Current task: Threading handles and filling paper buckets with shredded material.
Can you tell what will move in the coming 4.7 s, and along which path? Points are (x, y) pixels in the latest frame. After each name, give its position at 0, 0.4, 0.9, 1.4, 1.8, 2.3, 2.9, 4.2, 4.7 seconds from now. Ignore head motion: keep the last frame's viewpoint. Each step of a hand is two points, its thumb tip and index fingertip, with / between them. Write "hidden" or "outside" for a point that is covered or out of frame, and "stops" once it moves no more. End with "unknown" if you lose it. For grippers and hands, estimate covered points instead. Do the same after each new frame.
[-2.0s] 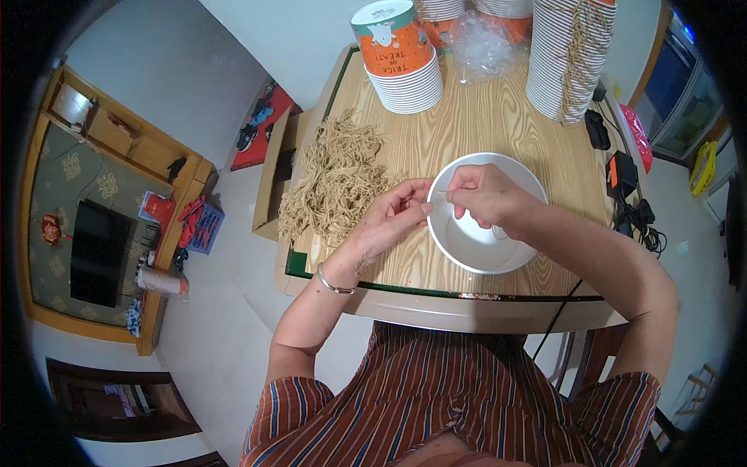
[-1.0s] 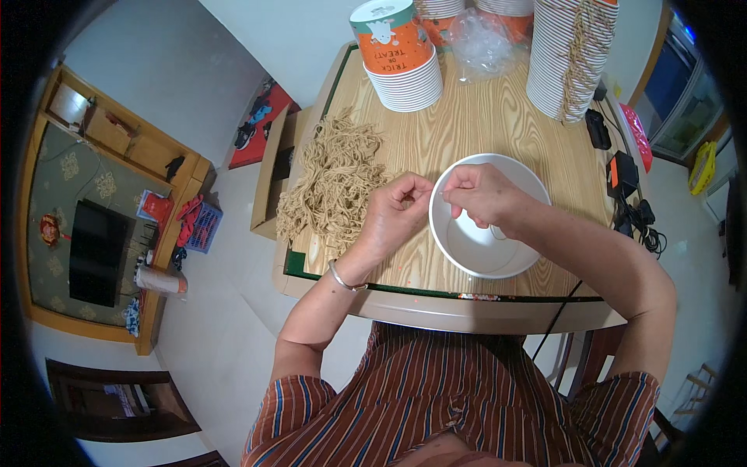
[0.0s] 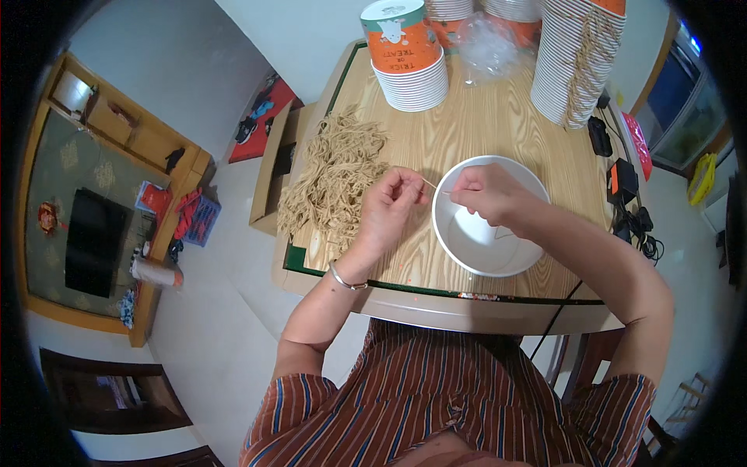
orange Halloween paper bucket with white interior: (489, 230) (493, 233) (502, 238) (500, 234) (485, 234) (484, 236) (483, 240) (500, 239) (499, 237)
jute twine handle: (444, 191) (452, 184) (468, 185) (477, 191) (466, 186) (471, 181) (470, 170) (475, 209) (469, 209)
left hand: (418, 181)/(422, 182) (436, 173)/(440, 171) (456, 188)/(460, 180) (467, 190)/(471, 183) (459, 186)/(461, 179) (464, 179)/(469, 175) (466, 177)/(473, 174) (446, 223)/(458, 215) (449, 221)/(446, 215)
right hand: (455, 197)/(458, 203) (458, 200)/(469, 209) (471, 203)/(475, 204) (470, 202)/(476, 203) (469, 211)/(473, 203) (470, 225)/(459, 198) (464, 211)/(462, 202) (460, 204)/(464, 215) (463, 203)/(461, 206)

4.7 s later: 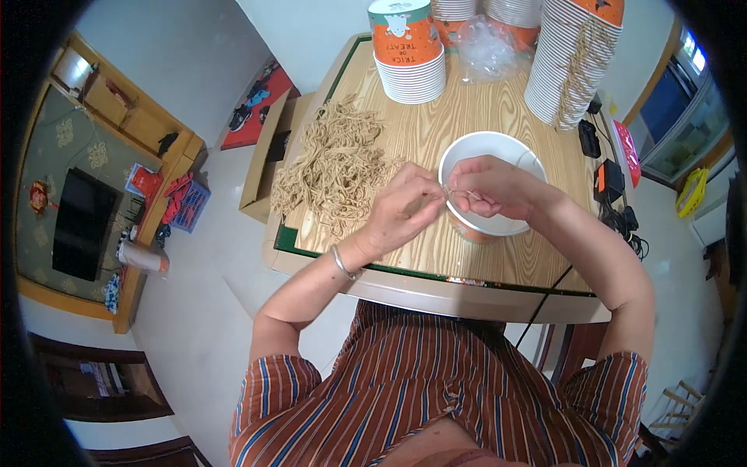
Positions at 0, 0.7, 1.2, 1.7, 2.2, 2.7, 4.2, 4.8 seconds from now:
jute twine handle: (460, 193) (444, 184) (442, 188) stops
left hand: (441, 203)/(439, 197) (436, 192)/(435, 186) (433, 191)/(430, 190) (430, 193)/(430, 192) (432, 187)/(434, 186) (436, 187)/(438, 182) (433, 198)/(436, 195) (434, 198)/(437, 194)

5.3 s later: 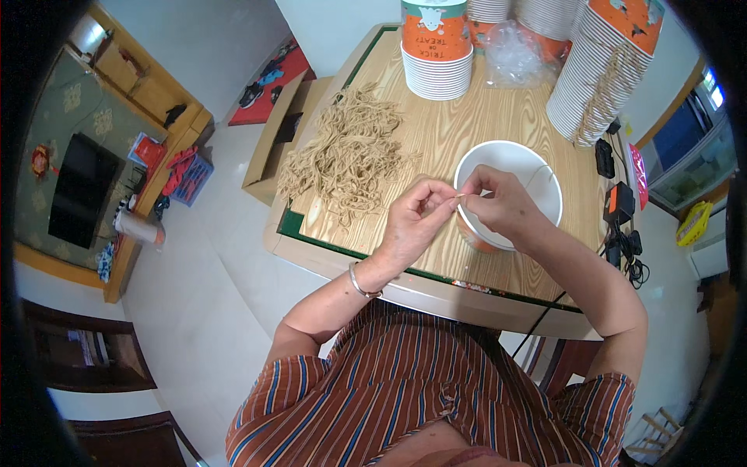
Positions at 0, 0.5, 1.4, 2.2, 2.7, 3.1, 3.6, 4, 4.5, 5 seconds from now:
orange Halloween paper bucket with white interior: (493, 233) (496, 232) (526, 188) (532, 191) (499, 229) stops

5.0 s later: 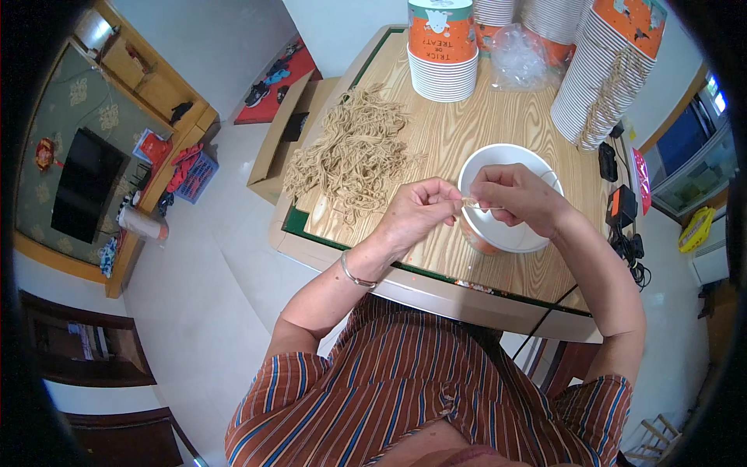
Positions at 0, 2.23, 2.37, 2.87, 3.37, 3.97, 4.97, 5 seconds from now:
orange Halloween paper bucket with white interior: (507, 230) (507, 228) (506, 225) (504, 231) (510, 216) (516, 209) (517, 231) (517, 231)
jute twine handle: (469, 202) (469, 200) (469, 199) (471, 201) (505, 160) (526, 153) (572, 224) (572, 225)
left hand: (459, 204)/(460, 202) (463, 211)/(467, 202) (463, 210)/(466, 206) (463, 214)/(467, 209) (465, 195)/(459, 196) (463, 185)/(454, 190) (465, 195)/(463, 196) (464, 195)/(464, 195)
right hand: (475, 196)/(481, 203) (470, 199)/(476, 196) (474, 198)/(474, 190) (469, 190)/(467, 180) (518, 152)/(513, 143) (532, 149)/(533, 155) (531, 192)/(528, 195) (534, 193)/(530, 196)

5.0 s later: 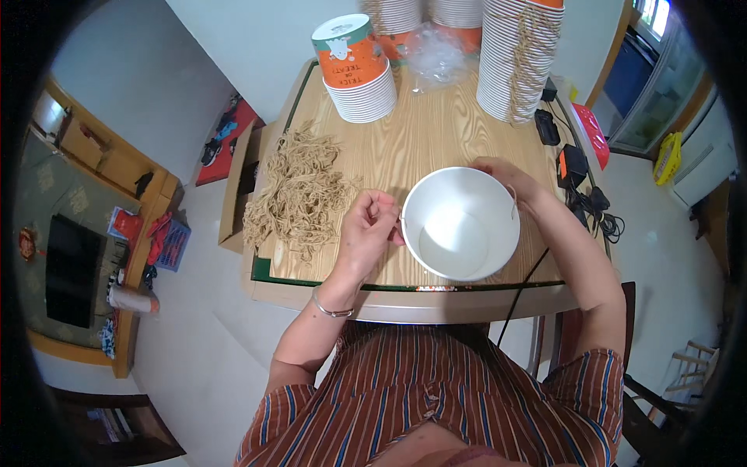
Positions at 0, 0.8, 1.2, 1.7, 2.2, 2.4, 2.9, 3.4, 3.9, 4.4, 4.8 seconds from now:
orange Halloween paper bucket with white interior: (460, 224) (457, 231) (505, 136) hidden outside outside outside outside outside outside outside
jute twine handle: (514, 201) hidden hidden hidden hidden hidden hidden hidden hidden outside outside
left hand: (395, 206)/(395, 206) (408, 213)/(399, 227) (444, 123)/(434, 127) unknown
right hand: (469, 182)/(467, 186) (506, 221)/(522, 237) (558, 143)/(561, 158) unknown

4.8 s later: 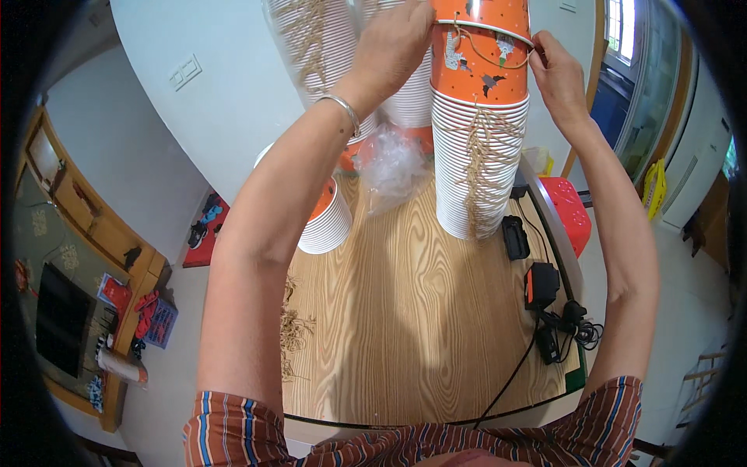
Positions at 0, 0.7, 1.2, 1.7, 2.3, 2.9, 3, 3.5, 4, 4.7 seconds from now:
orange Halloween paper bucket with white interior: (482, 13) (482, 41) (480, 48) stops
jute twine handle: (493, 62) (496, 107) (495, 119) stops
left hand: (431, 30)/(430, 11) (437, 80)/(440, 72) (441, 92)/(447, 83) (443, 98)/(450, 89) (440, 100)/(446, 89) (431, 96)/(436, 87) (432, 98)/(438, 88) (436, 99)/(443, 90) (439, 100)/(442, 93) (443, 100)/(448, 93)
right hand: (533, 50)/(538, 46) (537, 82)/(538, 72) (534, 84)/(535, 75) (533, 87)/(534, 78) (540, 88)/(535, 79) (536, 96)/(535, 85) (536, 99)/(534, 87) (533, 101)/(535, 91) (534, 110)/(530, 98) (534, 109)/(531, 98)

